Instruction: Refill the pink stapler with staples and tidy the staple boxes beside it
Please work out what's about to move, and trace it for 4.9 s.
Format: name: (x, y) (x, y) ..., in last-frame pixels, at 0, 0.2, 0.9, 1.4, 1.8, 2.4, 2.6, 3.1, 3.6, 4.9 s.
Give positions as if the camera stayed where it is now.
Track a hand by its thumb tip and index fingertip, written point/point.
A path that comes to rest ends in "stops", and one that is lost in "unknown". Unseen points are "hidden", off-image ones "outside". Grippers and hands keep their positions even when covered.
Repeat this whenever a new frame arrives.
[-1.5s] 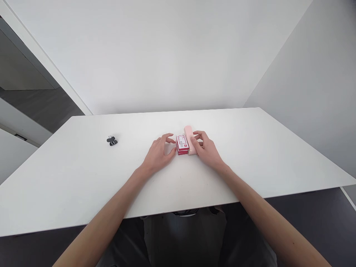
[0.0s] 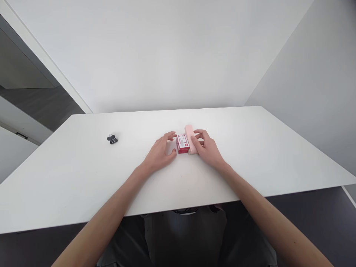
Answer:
black binder clips: (112, 139) (112, 139) (112, 139) (112, 139) (112, 139) (112, 139) (113, 140) (123, 139) (155, 135) (181, 135)
left hand: (175, 151)/(176, 133) (175, 152)/(176, 134) (177, 155)/(177, 134) (182, 152)/(176, 133) (180, 149)/(175, 133) (119, 142)/(117, 134) (120, 149)/(116, 136) (122, 152)/(124, 135) (149, 149)/(154, 129) (169, 143)/(178, 124)

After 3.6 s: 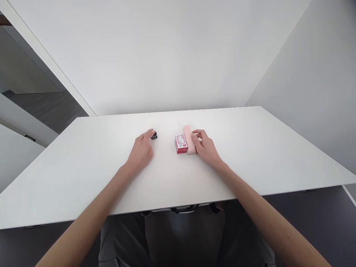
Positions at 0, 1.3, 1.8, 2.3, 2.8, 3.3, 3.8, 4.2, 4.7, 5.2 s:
pink stapler: (189, 139) (189, 139) (189, 139) (189, 139) (189, 139) (191, 139) (211, 138) (238, 136) (247, 136) (247, 136)
red and white staple box: (181, 142) (181, 142) (181, 142) (181, 142) (181, 142) (184, 145) (204, 142) (231, 140) (240, 141) (240, 141)
red and white staple box: (181, 152) (181, 152) (181, 152) (181, 152) (181, 152) (183, 153) (202, 151) (228, 148) (237, 148) (237, 148)
black binder clips: (154, 136) (180, 135) (180, 135) (180, 135) (180, 135) (180, 136) (198, 134) (222, 132) (230, 133) (230, 133)
left hand: (149, 149)/(154, 130) (168, 143)/(176, 125) (152, 136)/(154, 127) (134, 132)/(133, 127) (135, 130)/(134, 127) (137, 130)/(135, 126) (138, 129)/(136, 126) (139, 129)/(137, 125) (141, 129)/(138, 125) (142, 129)/(140, 125)
right hand: (193, 135)/(192, 135) (191, 134)/(191, 134) (198, 135)/(197, 134) (147, 163)/(151, 150) (151, 142)/(160, 134) (156, 140)/(166, 132) (175, 136)/(184, 129) (201, 133)/(206, 127) (208, 142)/(210, 131) (213, 148)/(212, 137)

